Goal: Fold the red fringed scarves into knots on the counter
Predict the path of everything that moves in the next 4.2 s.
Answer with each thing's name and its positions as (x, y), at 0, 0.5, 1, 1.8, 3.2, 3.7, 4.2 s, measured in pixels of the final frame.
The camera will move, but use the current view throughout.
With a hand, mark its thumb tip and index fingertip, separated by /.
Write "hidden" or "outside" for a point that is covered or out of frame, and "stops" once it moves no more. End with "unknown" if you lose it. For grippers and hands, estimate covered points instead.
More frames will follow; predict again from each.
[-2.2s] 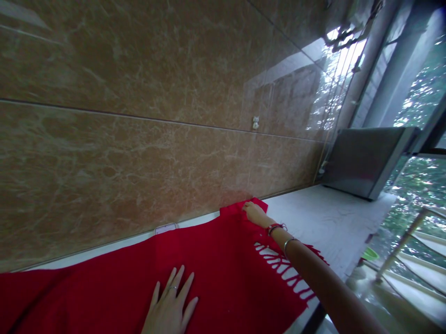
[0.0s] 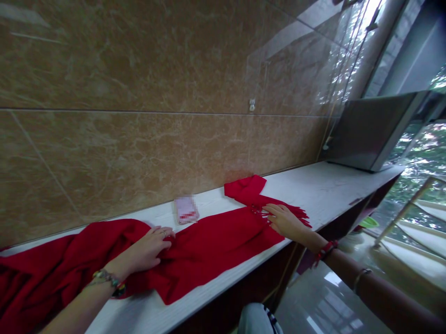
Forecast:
long red fringed scarf: (171, 260) (167, 260) (168, 259) (168, 236) (171, 239) (172, 237) (171, 241)
left hand: (157, 255)/(170, 253) (169, 237)/(172, 238) (170, 233)/(169, 238) (165, 212)/(168, 207) (171, 240)/(173, 238) (172, 250)/(176, 252) (186, 240)/(188, 238)
right hand: (271, 221)/(265, 221) (264, 215)/(255, 217) (235, 208)/(230, 208) (235, 190)/(228, 187) (260, 204)/(257, 203) (263, 206)/(262, 207) (247, 207)/(239, 206)

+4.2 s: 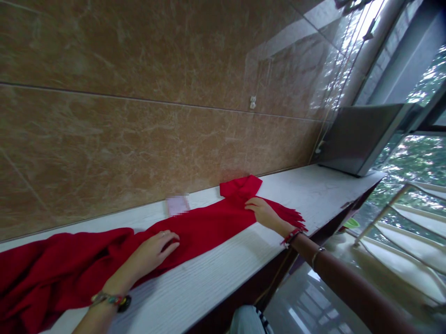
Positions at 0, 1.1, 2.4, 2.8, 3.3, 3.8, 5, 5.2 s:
long red fringed scarf: (162, 247) (151, 276) (152, 273) stops
left hand: (179, 245)/(181, 242) (189, 253)/(185, 237) (161, 274)/(154, 244) (214, 241)/(206, 226) unknown
right hand: (245, 209)/(236, 208) (208, 237)/(205, 224) (236, 239)/(228, 239) (240, 236)/(234, 238) (244, 237)/(239, 240) (258, 231)/(254, 236) (242, 216)/(239, 218) (229, 220)/(227, 222)

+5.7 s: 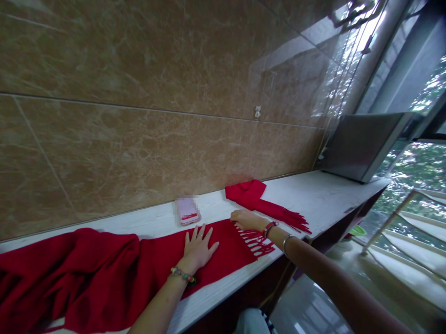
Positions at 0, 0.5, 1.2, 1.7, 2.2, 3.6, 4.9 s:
right hand: (240, 221)/(236, 223) (234, 218)/(229, 216) (246, 234)/(239, 224) (255, 240)/(244, 230) (272, 235)/(272, 240) (247, 223)/(244, 214) (219, 230)/(216, 222)

